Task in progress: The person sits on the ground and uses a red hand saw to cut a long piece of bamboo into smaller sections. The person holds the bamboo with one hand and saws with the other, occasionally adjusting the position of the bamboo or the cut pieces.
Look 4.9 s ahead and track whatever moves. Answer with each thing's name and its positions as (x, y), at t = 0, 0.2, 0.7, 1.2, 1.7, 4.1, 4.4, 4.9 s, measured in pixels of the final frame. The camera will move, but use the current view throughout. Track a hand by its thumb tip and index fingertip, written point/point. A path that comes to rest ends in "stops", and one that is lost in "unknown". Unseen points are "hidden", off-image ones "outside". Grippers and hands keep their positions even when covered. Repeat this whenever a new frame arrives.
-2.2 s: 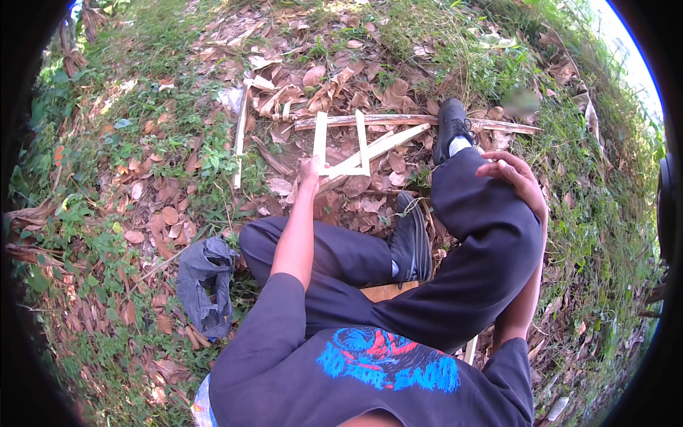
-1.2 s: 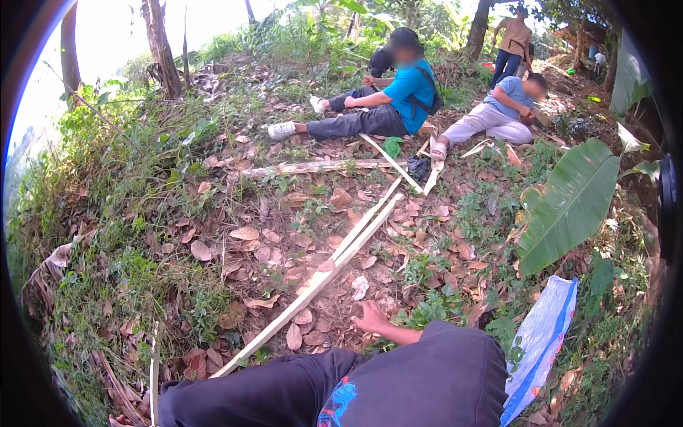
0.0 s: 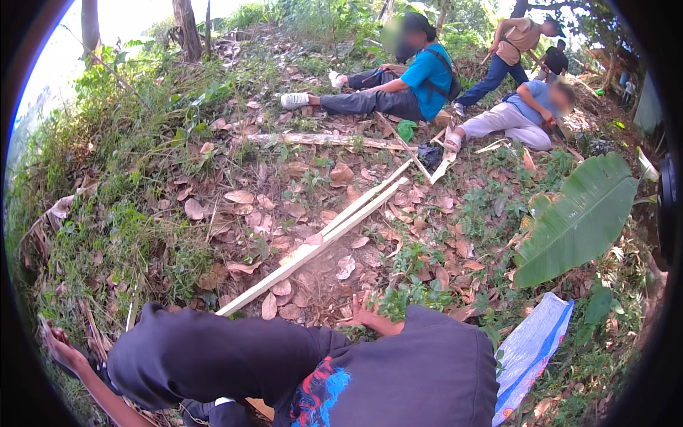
left hand: (49, 329)/(50, 323) (44, 316)/(45, 310) (85, 319)/(89, 316) (110, 338)/(115, 338) (104, 328)/(109, 327) unknown
right hand: (348, 325)/(352, 315) (348, 319)/(352, 310) (430, 134)/(429, 139) (470, 111)/(472, 118) (505, 90)/(519, 100) unknown

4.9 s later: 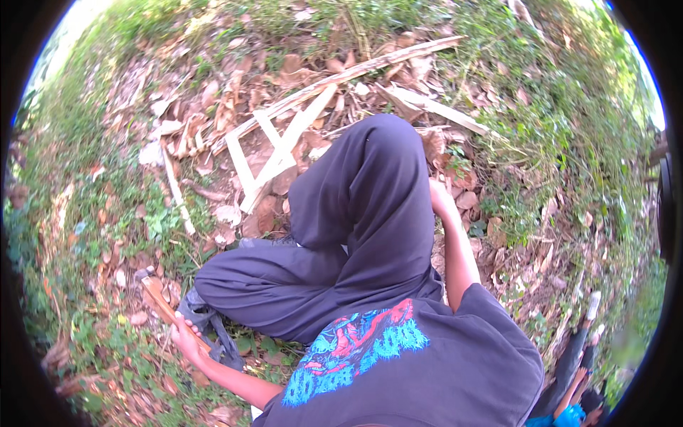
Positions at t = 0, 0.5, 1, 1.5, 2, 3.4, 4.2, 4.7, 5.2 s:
U-shaped bamboo frame: (263, 165) (263, 165) (260, 168) (253, 173) (234, 179) (224, 186) (231, 178) (238, 177) (237, 177)
wooden-handled hammer: (166, 312) (197, 224) (203, 227) stops
long flat bamboo strip: (446, 112) (432, 110) (386, 19) (225, 47) (193, 123) (229, 136) (158, 162) (201, 193) (197, 181)
left hand: (176, 313)/(184, 319) (195, 236)/(195, 242) (239, 174)/(237, 174) (239, 169)/(237, 166) (224, 185)/(218, 180) (237, 147)/(236, 148) (174, 172)/(156, 166) (210, 181)/(202, 173) (210, 162)/(203, 152)
right hand: (412, 189)/(417, 175) (451, 117)/(450, 106) (413, 55)/(417, 35) (267, 72)/(276, 54) (219, 158)/(223, 129) (244, 158)/(246, 139) (239, 153)/(242, 129) (246, 147)/(250, 134) (239, 153)/(245, 135)

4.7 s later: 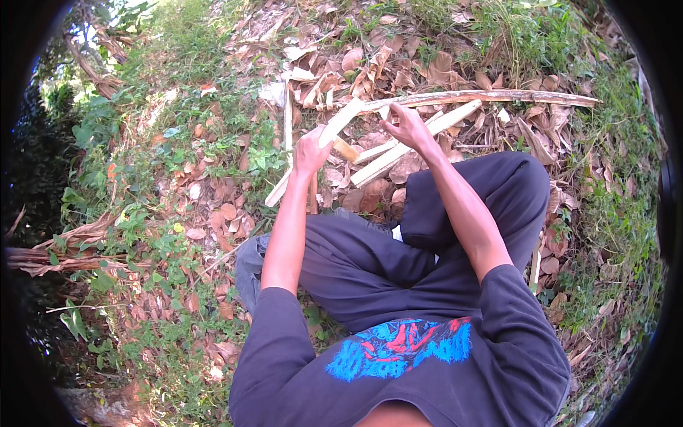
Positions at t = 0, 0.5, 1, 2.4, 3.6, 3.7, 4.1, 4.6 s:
U-shaped bamboo frame: (364, 147) (363, 147) (364, 150) (361, 152) (349, 140) (354, 138) (362, 133) (363, 135)
long flat bamboo strip: (317, 146) (322, 134) (314, 140) (314, 149) (314, 140) (317, 137) (327, 130) (327, 129)
left hand: (332, 139)/(327, 128) (345, 122)/(339, 109) (340, 128)/(339, 118) (346, 138)/(345, 121) (338, 133)/(341, 121) (337, 133)/(340, 122) (335, 133)/(334, 122) (335, 135)/(334, 122)
right hand: (382, 122)/(389, 112) (374, 125)/(384, 110) (376, 124)/(380, 106) (377, 121)/(379, 100) (375, 118)/(371, 100) (370, 123)/(368, 100) (376, 120)/(365, 94) (367, 123)/(366, 102)

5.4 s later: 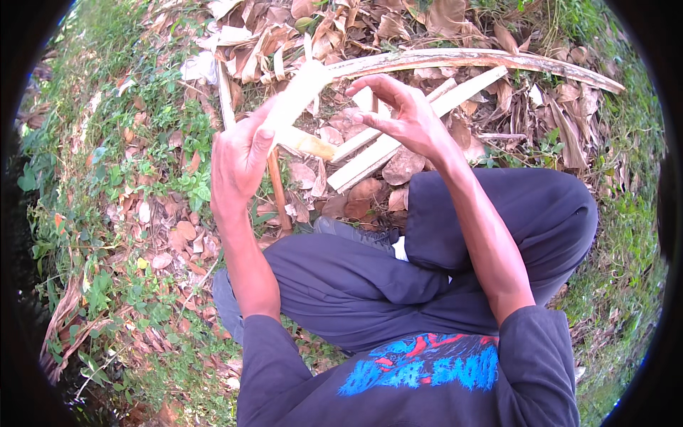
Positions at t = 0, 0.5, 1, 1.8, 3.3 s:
U-shaped bamboo frame: (344, 144) (343, 143) (340, 146) (364, 95) (340, 136)
long flat bamboo strip: (275, 120) (285, 132) (285, 115) (183, 163) (293, 140)
left hand: (283, 125)/(279, 107) (308, 115)/(312, 97) (287, 111)/(289, 100) (197, 184)/(200, 153) (314, 152)/(306, 140)
right hand: (358, 119)/(357, 91) (363, 120)/(360, 87) (364, 124)/(354, 93) (330, 72)/(314, 62) (360, 115)/(371, 83)

